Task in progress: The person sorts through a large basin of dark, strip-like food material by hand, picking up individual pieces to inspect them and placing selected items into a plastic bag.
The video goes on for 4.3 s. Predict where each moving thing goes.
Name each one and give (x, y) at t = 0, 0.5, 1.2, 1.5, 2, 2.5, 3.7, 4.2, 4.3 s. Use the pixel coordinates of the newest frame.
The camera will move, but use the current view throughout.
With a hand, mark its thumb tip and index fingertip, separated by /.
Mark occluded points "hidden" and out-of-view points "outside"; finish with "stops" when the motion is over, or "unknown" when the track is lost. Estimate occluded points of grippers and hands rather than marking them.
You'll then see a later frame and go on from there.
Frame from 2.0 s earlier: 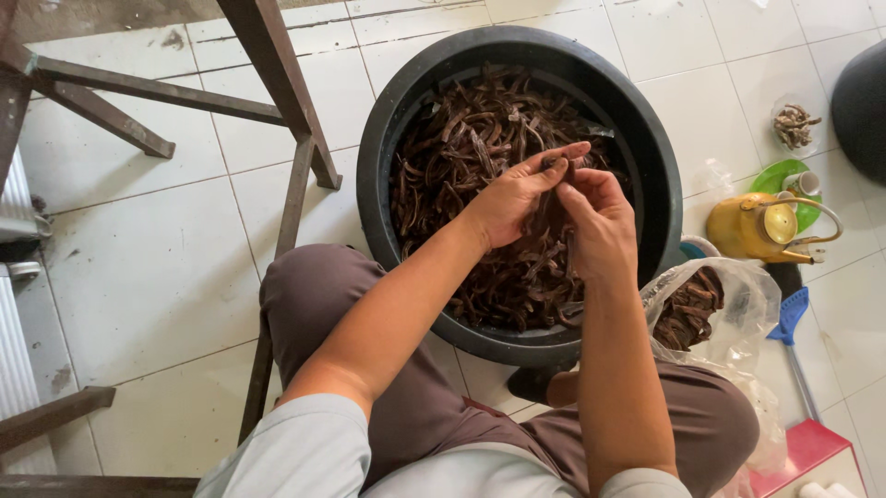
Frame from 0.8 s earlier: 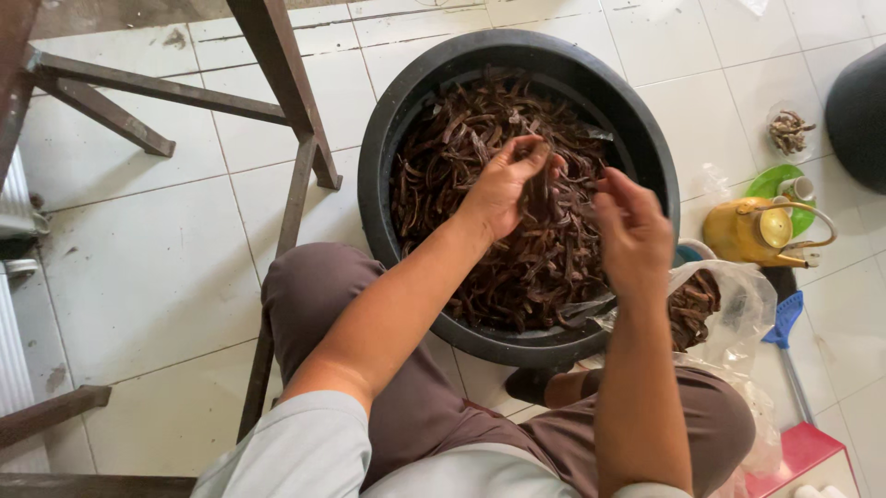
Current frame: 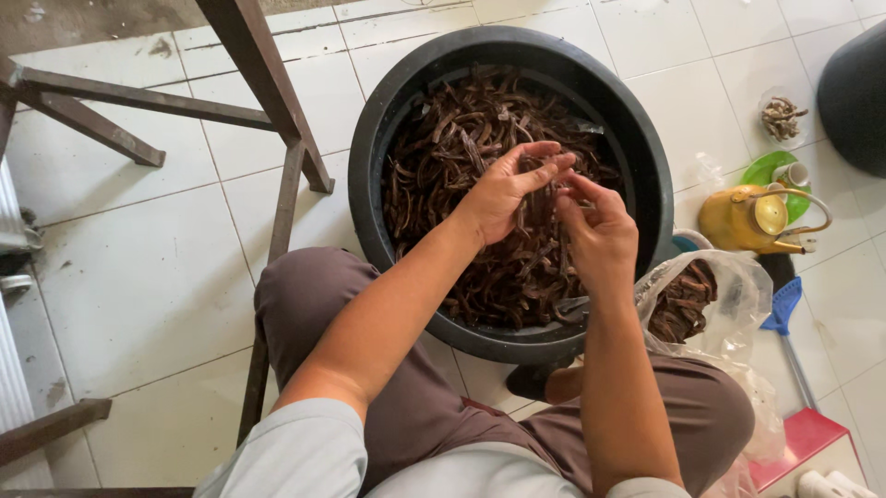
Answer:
left hand: (548, 162)/(554, 147) (541, 158)/(558, 137) (527, 161)/(539, 128) (531, 164)/(522, 131) (541, 187)/(534, 136) (504, 170)/(501, 130) (513, 161)/(502, 138) (511, 153)/(500, 130) (512, 152)/(500, 130)
right hand: (568, 204)/(575, 181) (596, 201)/(603, 176) (622, 187)/(614, 180) (562, 207)/(570, 183) (562, 194)/(565, 184) (610, 211)/(609, 191) (662, 275)/(698, 281) (687, 258)/(702, 277) (680, 256)/(697, 272)

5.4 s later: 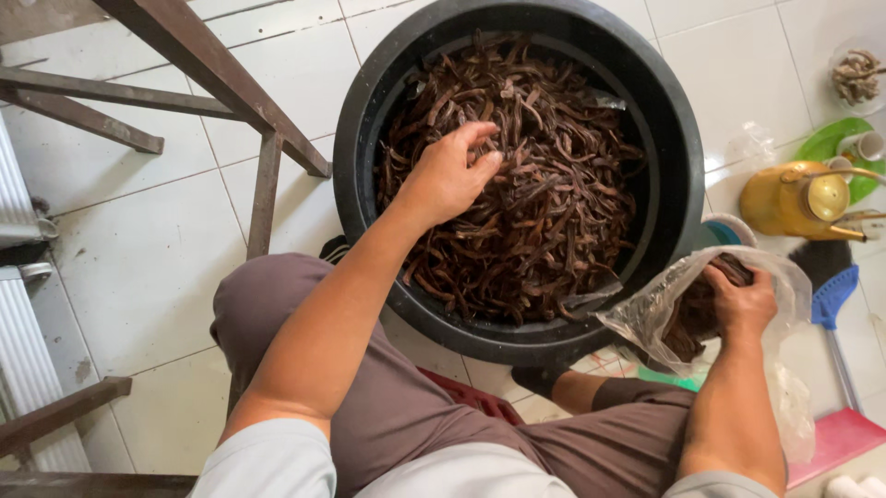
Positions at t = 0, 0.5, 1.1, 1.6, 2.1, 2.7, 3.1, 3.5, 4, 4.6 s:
large handful of dark brown strips: (728, 274) (797, 294) (515, 225) (523, 214) (525, 224) (523, 229) (521, 236) (494, 202) (523, 227) (532, 232)
left hand: (497, 157)/(489, 126) (509, 175)/(509, 149) (505, 168)/(536, 156) (527, 200)/(539, 158) (536, 191)/(551, 183) (537, 194)/(548, 203) (528, 199)/(544, 205) (482, 152)/(505, 154) (526, 184)/(543, 171) (532, 205)/(558, 177)
right hand: (707, 266)/(742, 264) (796, 285)/(835, 286) (522, 269)/(515, 232) (536, 219)/(557, 201) (540, 221)/(559, 200) (542, 229)/(562, 190) (534, 224)/(553, 213) (672, 213)/(683, 205) (630, 195)/(646, 173) (619, 201)/(623, 197)

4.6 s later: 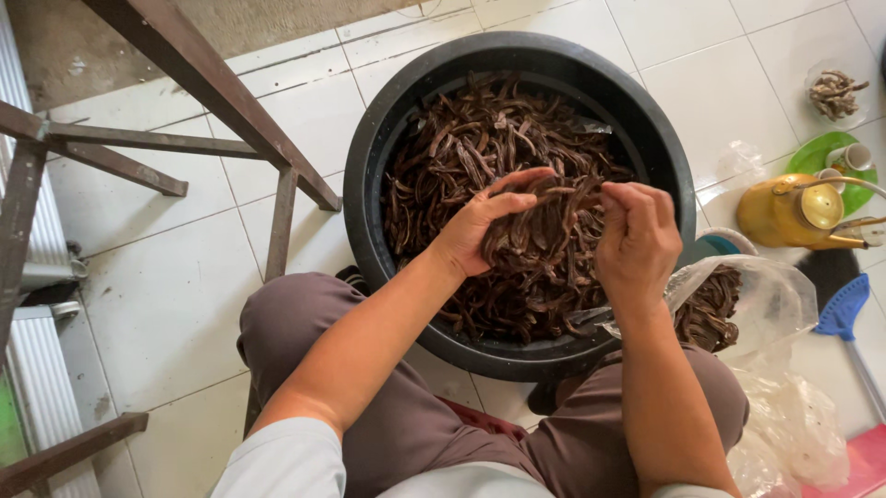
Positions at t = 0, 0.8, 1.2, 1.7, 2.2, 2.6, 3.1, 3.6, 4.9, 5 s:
large handful of dark brown strips: (532, 224) (511, 217) (522, 229) (516, 234) (516, 226) (533, 227) (533, 227) (513, 225) (517, 222) (516, 218)
left hand: (530, 198)/(552, 174) (511, 193)/(526, 156) (526, 192)/(535, 187) (523, 200)/(530, 188) (524, 190)/(535, 189) (539, 221)/(550, 219) (539, 223)/(543, 215) (514, 190)/(523, 191) (507, 169)/(537, 181) (507, 165)/(538, 182)
right hand: (606, 189)/(610, 185) (621, 198)/(614, 178) (545, 212)/(552, 194) (598, 194)/(610, 190) (586, 208)/(590, 190) (552, 217)/(553, 203) (551, 219)/(552, 209) (608, 195)/(612, 185) (569, 199)/(565, 187) (519, 226)/(519, 205)

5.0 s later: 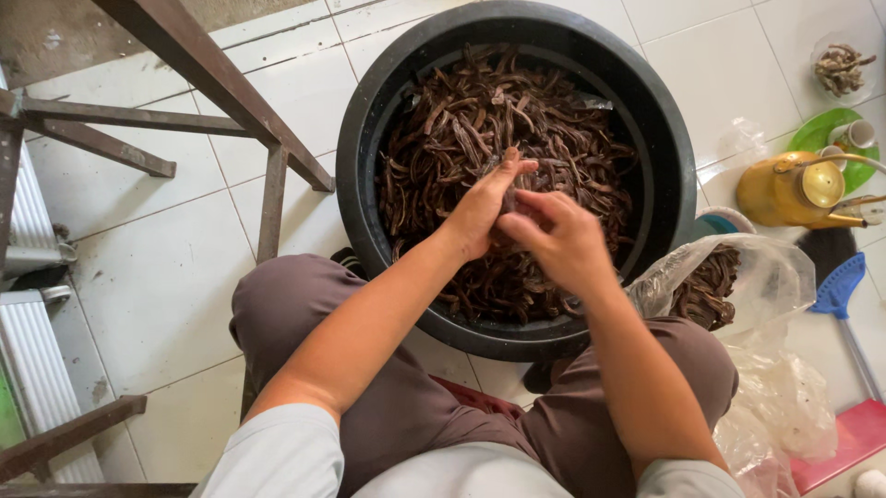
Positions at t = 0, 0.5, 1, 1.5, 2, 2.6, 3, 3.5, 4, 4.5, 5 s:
large handful of dark brown strips: (515, 205) (523, 203) (521, 196) (524, 194) (522, 189) (527, 195) (529, 185) (542, 189) (531, 189) (533, 196) (505, 191)
left hand: (506, 150)/(538, 168) (514, 156)/(541, 149) (500, 161)/(527, 143) (512, 166)/(541, 138) (505, 169)/(532, 129) (529, 206)/(534, 136) (532, 200)/(530, 143) (550, 211)/(548, 146) (543, 211)/(543, 147) (543, 205)/(548, 151) (513, 185)/(513, 141)
right hand: (518, 214)/(519, 192) (585, 188)/(599, 161) (585, 188)/(575, 180) (528, 208)/(533, 192) (541, 212)/(545, 190) (664, 159)/(658, 149) (535, 209)/(545, 202) (577, 200)/(573, 197) (580, 204)/(579, 187) (576, 201)/(578, 184) (659, 172)/(668, 170)

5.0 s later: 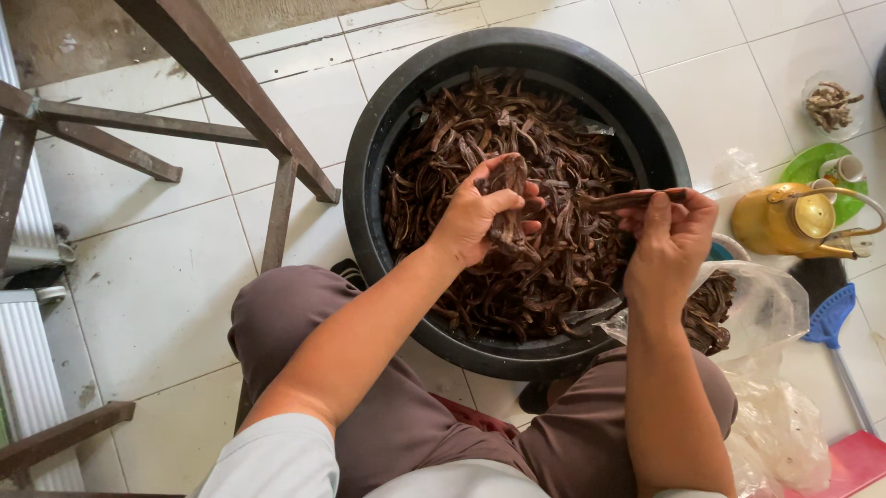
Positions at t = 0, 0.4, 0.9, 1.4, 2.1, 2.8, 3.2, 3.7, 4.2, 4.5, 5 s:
large handful of dark brown strips: (509, 205) (524, 209) (495, 170) (521, 194) (523, 197) (518, 206) (535, 211) (516, 204) (529, 211) stops
left hand: (518, 200)/(519, 157) (532, 203)/(537, 171) (493, 154)/(489, 133) (530, 200)/(517, 150) (534, 215)/(541, 179) (520, 192)/(534, 180) (538, 213)/(547, 197) (524, 189)/(525, 177) (539, 201)/(548, 185) (542, 206)/(553, 197) (532, 194)/(548, 188)
right hand: (661, 192)/(669, 191) (552, 219)/(550, 207) (618, 219)/(629, 213) (561, 229)/(554, 207) (605, 216)/(604, 212) (572, 233)/(565, 222) (587, 216)/(586, 203) (675, 194)/(681, 182) (597, 199)/(599, 185) (693, 195)/(694, 192) (540, 221)/(548, 213)

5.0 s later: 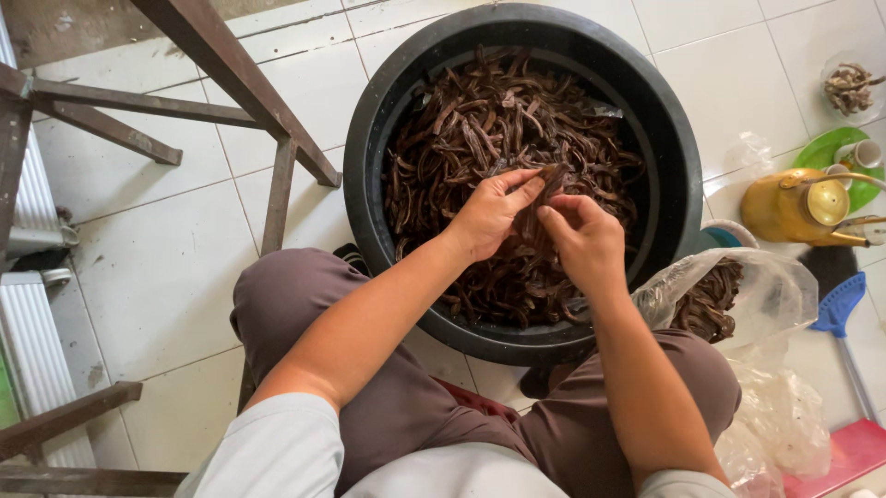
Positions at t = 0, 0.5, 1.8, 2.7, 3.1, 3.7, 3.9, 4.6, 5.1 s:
large handful of dark brown strips: (537, 201) (527, 197) (533, 201) (519, 174) (542, 209) (540, 185) (530, 178) (526, 181) (550, 173)
left hand: (537, 179)/(554, 173) (530, 172)/(541, 167) (535, 178)/(544, 177) (519, 154)/(530, 146) (534, 167)/(543, 176) (544, 172)/(551, 164) (527, 157)/(525, 151) (521, 148)/(520, 153) (562, 190)/(526, 141)
right hand: (545, 207)/(554, 199) (626, 190)/(630, 171) (541, 205)/(550, 193) (632, 180)/(630, 162) (570, 195)/(563, 191) (627, 179)/(631, 178) (628, 186)/(630, 162) (593, 190)/(599, 171) (572, 194)/(558, 191)

